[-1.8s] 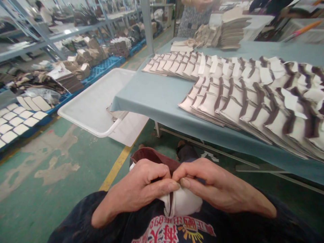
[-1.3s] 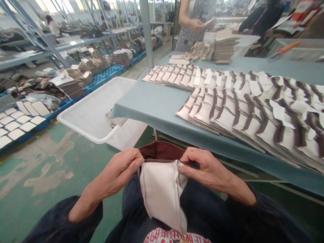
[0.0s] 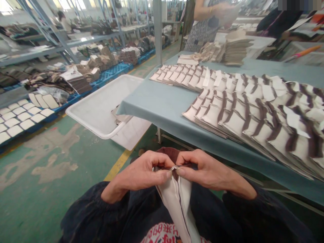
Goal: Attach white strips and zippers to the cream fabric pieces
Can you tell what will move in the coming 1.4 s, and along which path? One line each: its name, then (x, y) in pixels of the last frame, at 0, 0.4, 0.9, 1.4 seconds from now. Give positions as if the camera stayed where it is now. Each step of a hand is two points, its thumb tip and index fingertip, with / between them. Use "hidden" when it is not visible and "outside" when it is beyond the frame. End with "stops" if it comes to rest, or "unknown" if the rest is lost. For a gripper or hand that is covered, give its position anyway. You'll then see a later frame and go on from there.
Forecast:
left hand: (173, 177)/(174, 178) (172, 167)/(164, 177) (170, 165)/(161, 177) (172, 165)/(163, 180)
right hand: (175, 170)/(183, 176) (173, 170)/(182, 174) (173, 166)/(178, 171) (173, 168)/(178, 175)

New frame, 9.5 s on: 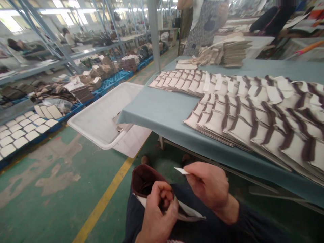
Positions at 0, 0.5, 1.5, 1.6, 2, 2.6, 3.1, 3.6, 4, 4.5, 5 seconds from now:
white strip: (183, 172) (184, 189) (172, 182) (172, 183) (171, 182) (171, 186) (171, 186) (171, 183) (170, 183) (169, 187) (169, 193)
left hand: (175, 199)/(172, 195) (164, 193)/(163, 201) (159, 179)/(163, 186) (159, 179)/(163, 187) (159, 180)/(164, 190) (160, 181)/(163, 188) (158, 181)/(163, 186) (159, 181)/(164, 184) (163, 185)/(164, 184) (163, 187)/(166, 184) (162, 189)/(164, 189)
right hand: (185, 173)/(182, 174) (192, 193)/(182, 192) (165, 181)/(166, 187) (165, 182)/(165, 188) (165, 180)/(166, 183) (165, 182)/(168, 189) (165, 182)/(168, 187) (166, 179)/(170, 182) (166, 179)/(170, 183) (165, 179)/(171, 181) (161, 184)/(168, 186)

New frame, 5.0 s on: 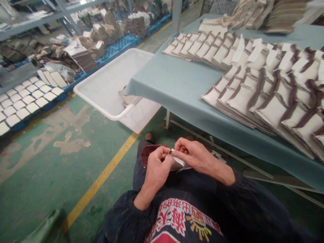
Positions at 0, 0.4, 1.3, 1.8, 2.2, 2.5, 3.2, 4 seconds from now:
cream fabric pouch with brown lining: (166, 159) (167, 162) (180, 167) (184, 168) (183, 173) (183, 173) (183, 178) (187, 178)
white strip: (178, 161) (179, 164) (184, 169) (184, 174) (181, 181) (181, 183) (183, 192) (190, 201)
left hand: (172, 157)/(173, 157) (173, 160)/(174, 161) (180, 161)/(181, 165) (178, 160)/(180, 162) (176, 164)/(182, 169) (174, 167)/(183, 168) (179, 177)/(167, 180) (191, 180)/(171, 186)
right hand: (171, 152)/(177, 155) (172, 155)/(178, 156) (179, 161)/(174, 143) (183, 161)/(195, 166) (183, 169)/(186, 172) (184, 168)/(188, 172) (188, 173)/(186, 181) (187, 169)/(194, 181)

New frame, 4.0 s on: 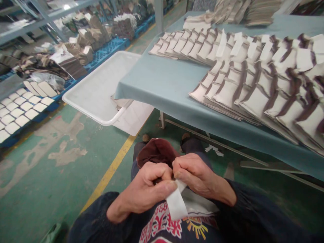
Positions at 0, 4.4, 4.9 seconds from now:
cream fabric pouch with brown lining: (173, 179) (103, 64) hidden
left hand: (176, 180)/(159, 188) (155, 70)/(147, 69) (197, 84)/(192, 87)
right hand: (172, 171)/(182, 181) (205, 133)/(201, 136) (227, 95)/(222, 93)

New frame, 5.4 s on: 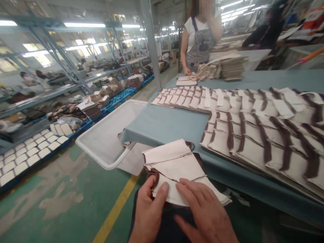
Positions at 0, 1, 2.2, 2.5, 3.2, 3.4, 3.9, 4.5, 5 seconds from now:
cream fabric pouch with brown lining: (176, 172) outside outside outside outside outside outside outside outside
left hand: (169, 184)/(168, 178) (172, 225)/(172, 210) outside outside outside outside outside outside outside
right hand: (187, 203)/(182, 184) outside outside outside outside outside outside (182, 241)/outside outside

